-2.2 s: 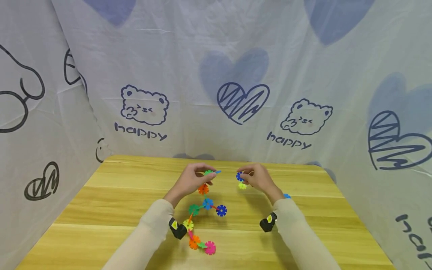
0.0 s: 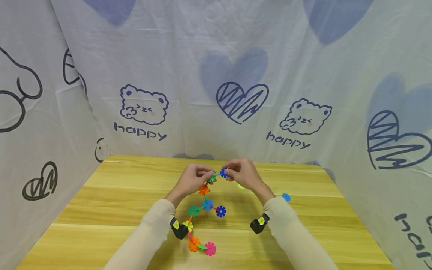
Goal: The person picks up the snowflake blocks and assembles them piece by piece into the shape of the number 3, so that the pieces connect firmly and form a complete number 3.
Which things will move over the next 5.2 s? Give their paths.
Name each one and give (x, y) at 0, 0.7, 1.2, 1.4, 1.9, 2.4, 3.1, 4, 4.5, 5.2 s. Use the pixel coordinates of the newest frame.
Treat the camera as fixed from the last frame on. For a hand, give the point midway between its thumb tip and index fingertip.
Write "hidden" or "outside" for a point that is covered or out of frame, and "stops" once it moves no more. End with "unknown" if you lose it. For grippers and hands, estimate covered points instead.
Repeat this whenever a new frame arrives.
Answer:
dark blue snowflake block: (225, 173) (221, 174) (221, 175) (220, 175) (220, 173) (220, 173) (210, 169) (209, 170) (210, 171) (212, 173)
right hand: (222, 168) (219, 170) (219, 170) (219, 169) (218, 168) (218, 166) (233, 167) (241, 179) (239, 182) (237, 185)

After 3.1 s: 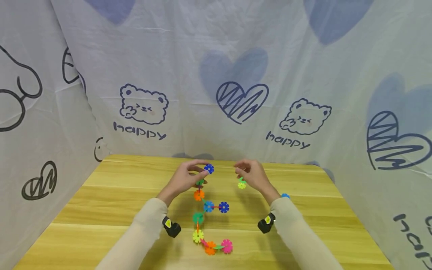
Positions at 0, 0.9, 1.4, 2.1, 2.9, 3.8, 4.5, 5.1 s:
yellow snowflake block: (242, 185) (242, 185) (240, 185) (240, 187) (241, 188) (236, 175) (225, 168) (220, 166)
right hand: (233, 167) (241, 179) (238, 182) (237, 185) (237, 186) (232, 172) (223, 164) (220, 165)

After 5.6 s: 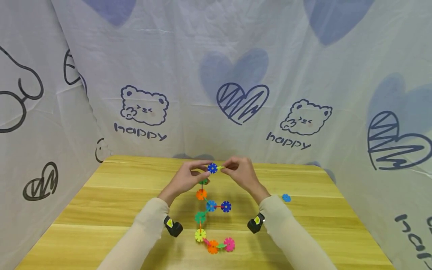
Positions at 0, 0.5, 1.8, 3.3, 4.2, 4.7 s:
multicolored snowflake block assembly: (211, 206) (212, 206) (219, 211) (215, 212) stops
brown snowflake block: hidden hidden hidden (254, 187) (251, 182) (243, 177)
right hand: (220, 167) (220, 167) (222, 167) (248, 184) (245, 178) (239, 172)

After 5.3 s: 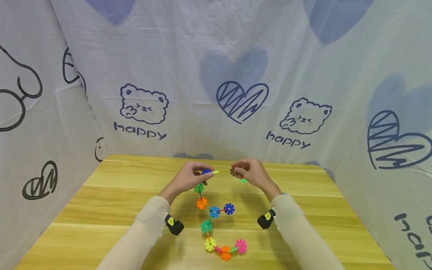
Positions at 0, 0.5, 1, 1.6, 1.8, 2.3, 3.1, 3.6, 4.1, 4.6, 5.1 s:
brown snowflake block: (234, 172) (225, 170) (224, 171) (221, 173) (220, 174) (219, 174) (213, 170) stops
right hand: (231, 167) (222, 165) (221, 166) (219, 168) (218, 168) (216, 169) (235, 170) (239, 176) (239, 179) stops

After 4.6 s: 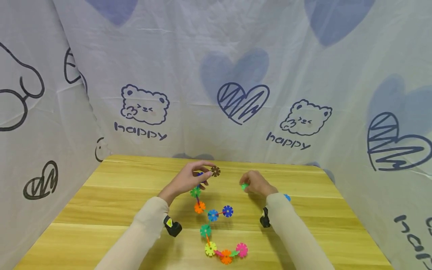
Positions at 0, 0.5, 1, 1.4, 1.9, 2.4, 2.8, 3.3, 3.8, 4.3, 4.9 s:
dark blue snowflake block: (200, 175) (201, 176) (201, 177) (201, 176) (201, 176) (201, 176) (201, 177) (203, 177) (204, 183) stops
green snowflake block: (244, 186) (244, 185) (241, 180) (238, 178) (231, 175) (230, 175) (228, 176) (226, 175) stops
right hand: (240, 185) (240, 182) (238, 178) (234, 175) (228, 172) (227, 172) (226, 174) (224, 173) stops

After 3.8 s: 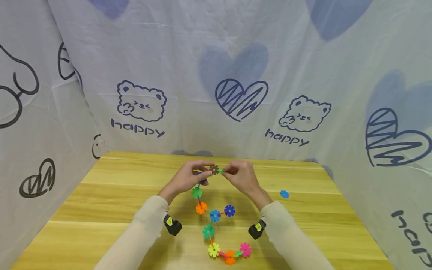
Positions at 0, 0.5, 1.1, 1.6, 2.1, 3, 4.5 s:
light blue snowflake block: (284, 194) (284, 194) (284, 194) (284, 194) (284, 194) (284, 195) (274, 189)
right hand: (221, 171) (221, 170) (220, 171) (240, 167) (266, 177) (280, 194) (270, 184)

